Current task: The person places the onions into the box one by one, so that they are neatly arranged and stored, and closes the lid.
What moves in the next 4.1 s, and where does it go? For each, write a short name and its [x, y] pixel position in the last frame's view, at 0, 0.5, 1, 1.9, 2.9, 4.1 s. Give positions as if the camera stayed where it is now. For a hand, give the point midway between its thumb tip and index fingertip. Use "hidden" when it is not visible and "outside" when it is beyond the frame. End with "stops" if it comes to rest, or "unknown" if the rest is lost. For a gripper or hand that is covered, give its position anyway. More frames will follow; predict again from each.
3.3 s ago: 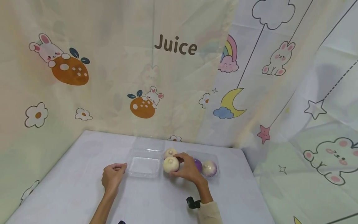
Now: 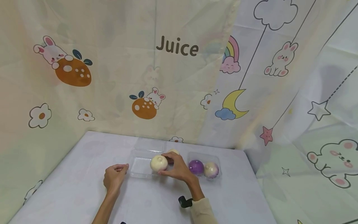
cream-white onion: [159, 164] [156, 164] [152, 165] [148, 164] [143, 164] [140, 166]
right hand: [160, 166] [157, 167] [153, 167] [149, 166] [144, 165] [141, 167]

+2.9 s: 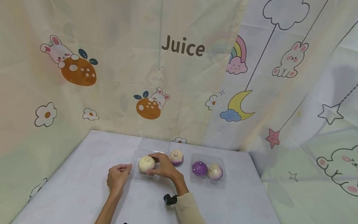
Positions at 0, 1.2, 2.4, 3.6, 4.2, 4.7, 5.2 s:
right hand: [148, 166] [145, 168] [144, 167] [152, 161] [159, 158] [166, 155] [173, 153]

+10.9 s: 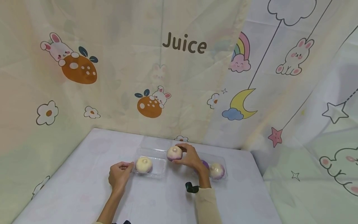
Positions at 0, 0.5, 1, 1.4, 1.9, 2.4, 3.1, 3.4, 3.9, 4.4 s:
white and purple onion: [175, 154] [172, 155] [171, 156] [168, 156] [166, 158] [164, 159] [162, 160] [162, 160] [161, 161] [160, 163]
right hand: [175, 155] [173, 155] [171, 156] [169, 157] [166, 159] [164, 160] [163, 161] [162, 161] [161, 162] [159, 163]

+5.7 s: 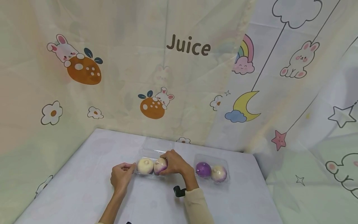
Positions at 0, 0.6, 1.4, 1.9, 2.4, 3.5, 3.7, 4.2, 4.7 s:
right hand: [160, 168] [160, 167] [160, 166] [162, 162] [165, 155] [177, 153] [175, 153] [175, 150] [175, 148]

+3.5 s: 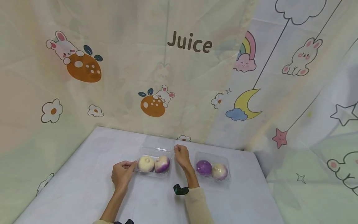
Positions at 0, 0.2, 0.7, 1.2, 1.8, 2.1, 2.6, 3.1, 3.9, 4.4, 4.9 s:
right hand: [178, 151] [175, 151] [176, 148] [176, 146] [177, 144] [177, 143] [178, 143] [178, 143] [177, 144] stops

